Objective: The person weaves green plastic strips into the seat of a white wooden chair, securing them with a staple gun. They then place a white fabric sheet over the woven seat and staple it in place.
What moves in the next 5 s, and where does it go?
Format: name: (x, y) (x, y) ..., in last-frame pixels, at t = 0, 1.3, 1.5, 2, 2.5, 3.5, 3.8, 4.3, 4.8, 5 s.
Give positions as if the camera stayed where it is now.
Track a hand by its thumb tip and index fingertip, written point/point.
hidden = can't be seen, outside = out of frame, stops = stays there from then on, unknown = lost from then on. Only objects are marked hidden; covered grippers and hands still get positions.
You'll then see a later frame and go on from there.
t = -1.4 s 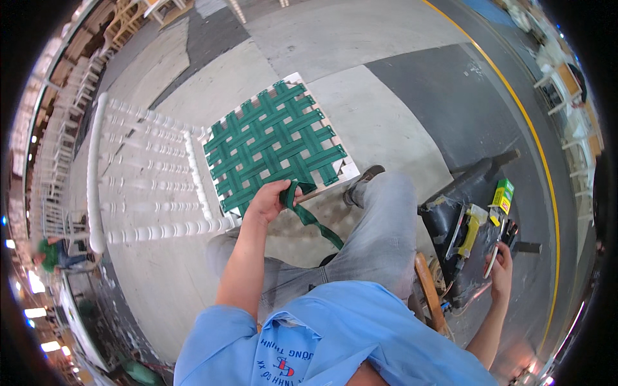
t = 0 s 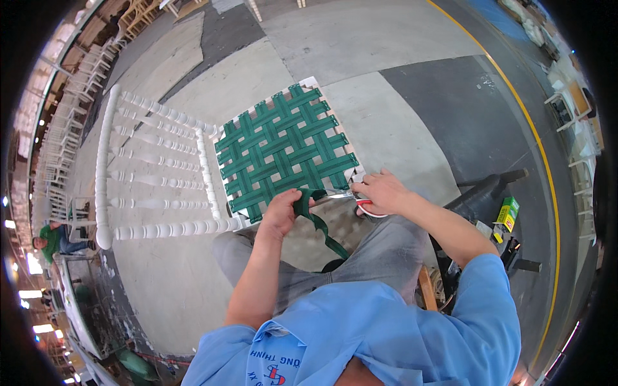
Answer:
white wooden chair with green woven seat: (256, 156) (267, 160) (259, 172) (252, 174) stops
long green webbing strap: (311, 214) (327, 217) (314, 226) (281, 201) (303, 175) (334, 185) (335, 188) (335, 185) (304, 177) (298, 177)
red-and-white-handled scissors: (353, 197) (484, 277) stops
left hand: (298, 189)/(305, 192) (313, 199)/(316, 197) (307, 220)/(310, 217) (247, 183)/(254, 174) (236, 146)/(238, 145) (279, 163)/(282, 167) (279, 165)/(281, 172) (283, 157)/(284, 165) (219, 102)/(218, 110) (239, 121)/(245, 127)
right hand: (360, 209)/(358, 190) (484, 274)/(494, 269) (480, 245)/(488, 235) (299, 225)/(296, 218) (359, 194)/(358, 197) (303, 156)/(292, 171) (302, 149)/(284, 165) (295, 149)/(278, 166) (353, 242)/(363, 226) (318, 190)/(315, 180)

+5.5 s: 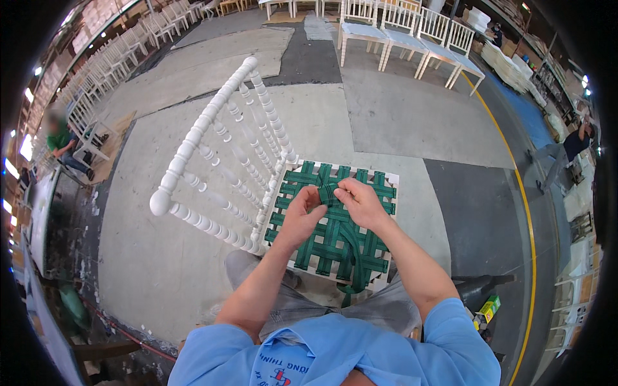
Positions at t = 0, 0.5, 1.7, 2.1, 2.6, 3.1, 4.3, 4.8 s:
long green webbing strap: (346, 227) (339, 228) (321, 206) (324, 201) (329, 205) (344, 226) (328, 207) (325, 203)
yellow pneumatic staple gun: (456, 323) (456, 323) (456, 323) (456, 323) (456, 323) (456, 323) (312, 161) (307, 162)
left hand: (324, 205)/(326, 198) (320, 201)/(318, 200) (301, 197)/(293, 188) (307, 190)/(296, 181) (309, 184)/(301, 172) (299, 180)/(292, 169) (309, 182)/(303, 169) (306, 181)/(302, 173)
right hand: (336, 192)/(339, 192) (330, 196)/(328, 188) (311, 185)/(312, 185) (302, 172)/(303, 172) (326, 161)/(328, 154) (456, 327)/(457, 333) (302, 157)/(307, 159) (298, 162)/(304, 165)

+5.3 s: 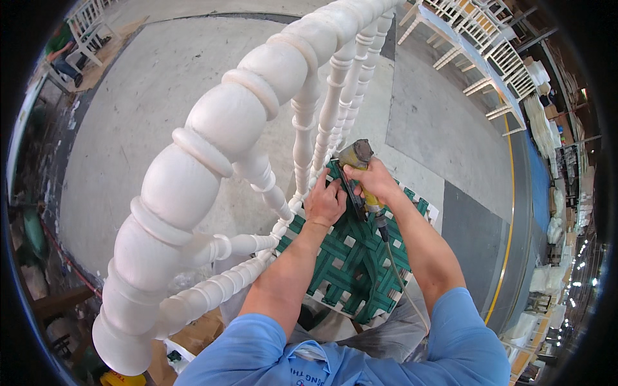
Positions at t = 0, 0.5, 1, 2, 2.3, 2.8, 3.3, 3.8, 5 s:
white wooden chair with green woven seat: (314, 227) (314, 227) (314, 227) (336, 180) (352, 190) (352, 190) (352, 190) (341, 176) (338, 169)
long green webbing strap: (365, 246) (367, 247) (369, 250) (369, 250) (357, 253) (363, 295) (360, 272) (362, 264) (342, 274)
yellow pneumatic staple gun: (362, 179) (367, 178) (492, 324) (430, 373) stops
left hand: (341, 188)/(340, 178) (340, 188)/(339, 179) (333, 171)/(334, 166) (301, 226)/(296, 218) (355, 228)/(336, 220) (351, 332)/(346, 335) (320, 242)/(310, 244) (307, 224)/(306, 224) (309, 225)/(303, 229)
right hand: (343, 167)/(348, 170) (349, 166)/(355, 167) (494, 307)/(491, 303) (437, 354)/(437, 355) (448, 341)/(448, 337) (353, 235)/(335, 244) (348, 231)/(342, 242) (348, 228)/(341, 239) (331, 289)/(325, 299)

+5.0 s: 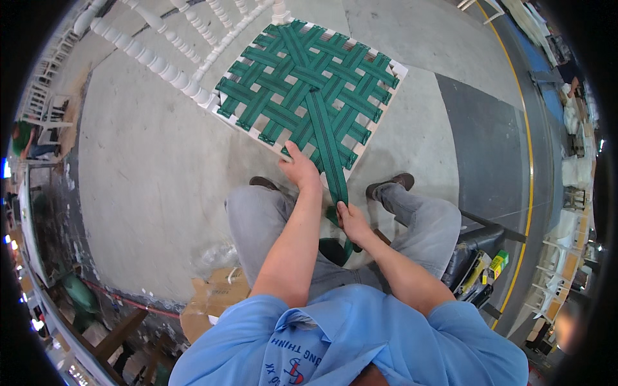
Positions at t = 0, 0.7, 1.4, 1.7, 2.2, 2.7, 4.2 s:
long green webbing strap: (333, 174) (320, 170) (341, 175) (328, 170) (331, 166) (332, 163) (310, 167)
yellow pneumatic staple gun: (475, 273) (475, 273) (475, 273) (489, 270) (386, 198) (347, 185) (354, 181)
left hand: (285, 141)/(287, 150) (331, 192)/(317, 204) (334, 187)/(319, 198) (335, 189)/(324, 202) (338, 190)/(331, 200) (340, 195)/(336, 201) (322, 131)/(331, 139)
right hand: (337, 201)/(336, 215) (320, 201)/(318, 205) (481, 272)/(483, 270) (480, 266)/(486, 256) (379, 175)/(381, 177) (340, 171)/(348, 176) (341, 169)/(350, 175)

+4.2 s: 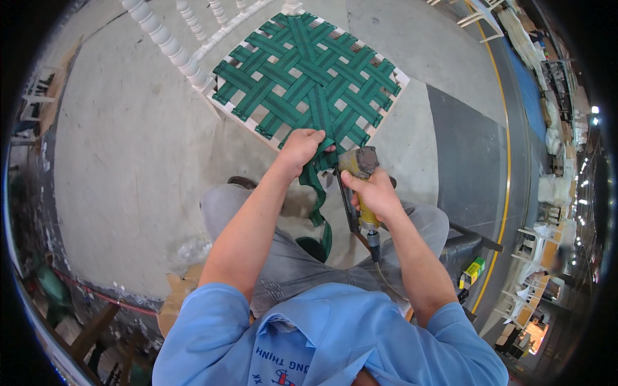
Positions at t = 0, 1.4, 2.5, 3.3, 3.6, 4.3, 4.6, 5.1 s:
long green webbing strap: (314, 169) (318, 197) (317, 159) (318, 166) (325, 166) (366, 208) (346, 196) (336, 193)
red-and-white-handled scissors: hidden hidden (394, 183) (358, 168) (343, 160) (463, 326) (459, 312) hidden
yellow pneumatic staple gun: (360, 188) (452, 288) hidden hidden (461, 288) stops
left hand: (324, 131)/(331, 140) (324, 178)/(326, 180) (322, 122)/(328, 131) (324, 132)/(328, 139) (332, 134)/(335, 141) (352, 180)/(355, 183) (317, 175)/(322, 175) (311, 162)/(324, 169)
right hand: (343, 173)/(349, 179) (460, 272)/(448, 271) (401, 200)/(403, 176) (370, 185)/(367, 159) (361, 178)/(359, 161) (451, 324)/(461, 320) (454, 308)/(461, 302) (411, 102)/(409, 98)

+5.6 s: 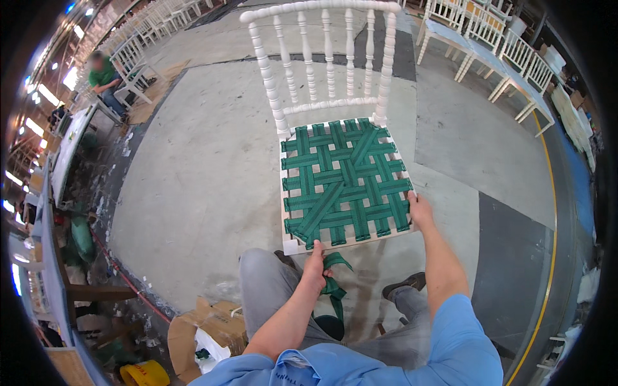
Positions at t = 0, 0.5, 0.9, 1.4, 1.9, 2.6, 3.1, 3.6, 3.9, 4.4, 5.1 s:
white wooden chair with green woven seat: (338, 159) (352, 186) (344, 200) (361, 201) stops
long green webbing strap: (333, 275) (319, 290) (315, 301) (340, 320) (367, 253) (371, 246) (355, 235) (353, 226) (355, 254) (372, 248) (372, 269)
left hand: (316, 237)/(327, 250) (307, 245)/(315, 255) (303, 256)/(310, 265) (354, 301)/(352, 295) (358, 194)/(358, 160) (352, 228)/(346, 225) (345, 212)/(341, 219) (344, 212)/(342, 213) (337, 203)/(336, 206) (316, 147)/(315, 153) (329, 203)/(334, 209)
right hand: (409, 190)/(411, 197) (399, 244)/(402, 244) (379, 262)/(376, 262) (412, 263)/(426, 258) (353, 303)/(347, 292) (400, 262)/(407, 253) (353, 220)/(346, 226) (365, 209)/(341, 219) (322, 287)/(334, 276) (381, 296)/(388, 296) (390, 308)/(391, 304)

